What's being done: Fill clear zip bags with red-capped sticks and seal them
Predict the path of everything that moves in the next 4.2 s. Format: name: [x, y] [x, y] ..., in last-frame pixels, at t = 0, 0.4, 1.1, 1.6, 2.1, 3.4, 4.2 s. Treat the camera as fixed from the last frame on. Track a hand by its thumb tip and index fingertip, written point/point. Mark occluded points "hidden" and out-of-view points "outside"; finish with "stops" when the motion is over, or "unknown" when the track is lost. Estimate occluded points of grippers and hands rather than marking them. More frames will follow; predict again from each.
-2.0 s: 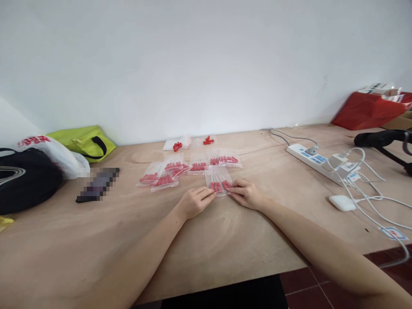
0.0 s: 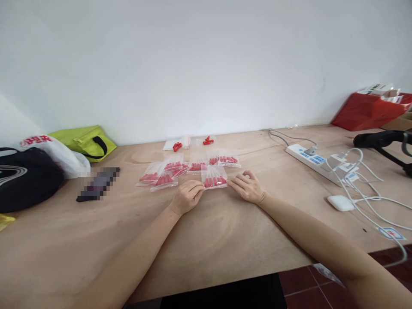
clear zip bag of red-capped sticks: [214, 179] [211, 178] [211, 178] [214, 177] [219, 174] [245, 160] [245, 160]
clear zip bag of red-capped sticks: [178, 169] [178, 169] [178, 169] [178, 169] [178, 168] [201, 165] [210, 175]
left hand: [203, 189]/[205, 190] [213, 189]/[216, 188] [205, 187]/[207, 187] [205, 186]/[203, 188] [190, 175]/[189, 170] [199, 169]/[208, 164] [202, 186]/[207, 184]
right hand: [233, 184]/[227, 184] [224, 186]/[222, 189] [225, 187]/[220, 188] [226, 186]/[223, 185] [232, 177]/[222, 170] [221, 175]/[220, 162] [226, 182]/[224, 183]

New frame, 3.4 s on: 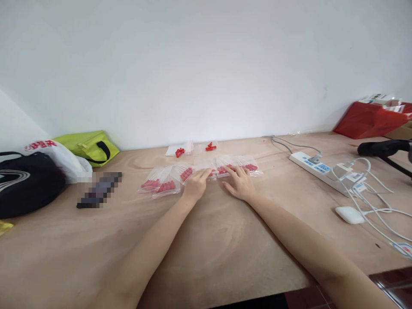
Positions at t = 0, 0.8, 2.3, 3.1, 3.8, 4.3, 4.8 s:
clear zip bag of red-capped sticks: [205, 172] [214, 183] stops
left hand: [202, 176]/[211, 170] [205, 193]/[211, 192] [214, 197]/[217, 189] [213, 195]/[216, 193] [216, 194]/[216, 192] [215, 200]/[214, 193] [207, 193]/[211, 192]
right hand: [225, 182]/[224, 168] [230, 190]/[227, 191] [223, 194]/[222, 193] [227, 191]/[226, 194] [228, 192]/[225, 197] [231, 191]/[229, 195] [228, 188]/[225, 190]

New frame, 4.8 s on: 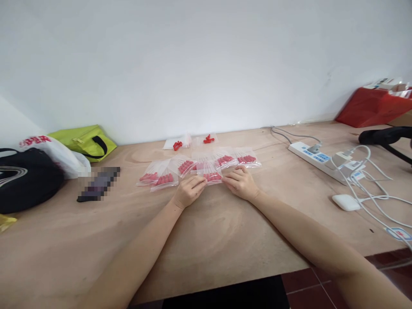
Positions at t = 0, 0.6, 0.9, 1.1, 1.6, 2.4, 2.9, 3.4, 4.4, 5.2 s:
clear zip bag of red-capped sticks: [210, 174] [207, 174] [206, 173] [210, 171] [212, 171] [211, 171] [209, 174] [238, 157] [242, 157] [242, 157]
clear zip bag of red-capped sticks: [187, 166] [187, 166] [187, 166] [187, 166] [187, 166] [187, 166] [187, 166] [185, 166] [213, 181] [216, 181]
left hand: [204, 185]/[208, 184] [212, 184]/[214, 184] [210, 182]/[212, 181] [205, 180]/[208, 178] [208, 182]/[212, 181] [202, 179]/[203, 180] [194, 179]/[197, 170] [186, 171]/[188, 169] [212, 190]/[217, 186] [215, 194]/[217, 193]
right hand: [226, 180]/[223, 182] [219, 181]/[217, 183] [219, 180]/[215, 181] [221, 178]/[217, 179] [218, 180]/[215, 181] [221, 177]/[219, 180] [223, 180]/[215, 179] [243, 162]/[244, 162] [226, 194]/[219, 192] [230, 187]/[228, 188]

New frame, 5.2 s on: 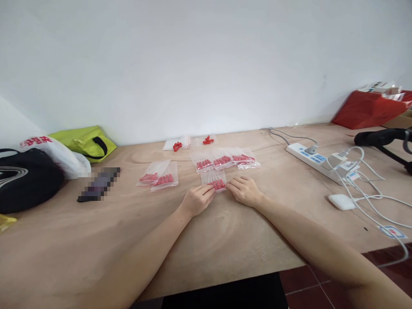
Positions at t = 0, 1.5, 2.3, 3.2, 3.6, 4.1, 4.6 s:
clear zip bag of red-capped sticks: [215, 181] [215, 179] [213, 181] [214, 181] [213, 179] [203, 192] [200, 159]
left hand: [215, 194]/[216, 193] [204, 190]/[208, 189] [208, 192]/[212, 191] [209, 194]/[214, 195] [205, 191]/[209, 192] [200, 184]/[190, 177] [199, 159]/[187, 148]
right hand: [229, 187]/[227, 188] [231, 181]/[230, 183] [221, 189]/[220, 190] [218, 191]/[219, 193] [228, 183]/[229, 184] [223, 192]/[223, 195] [222, 191]/[224, 192]

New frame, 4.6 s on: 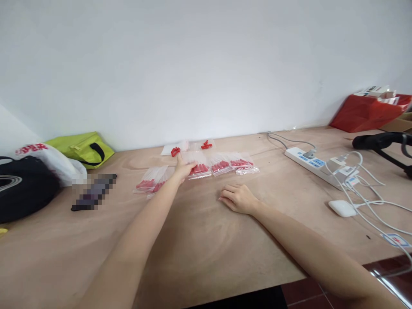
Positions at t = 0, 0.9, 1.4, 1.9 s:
clear zip bag of red-capped sticks: [147, 182] [148, 179] [176, 181] [216, 194]
left hand: [197, 164]/[185, 153] [147, 187]/[149, 183] [170, 177]/[171, 179] [220, 203]/[220, 193]
right hand: [220, 198]/[223, 198] [222, 199]/[224, 199] [225, 193]/[224, 192] [227, 211]/[225, 195]

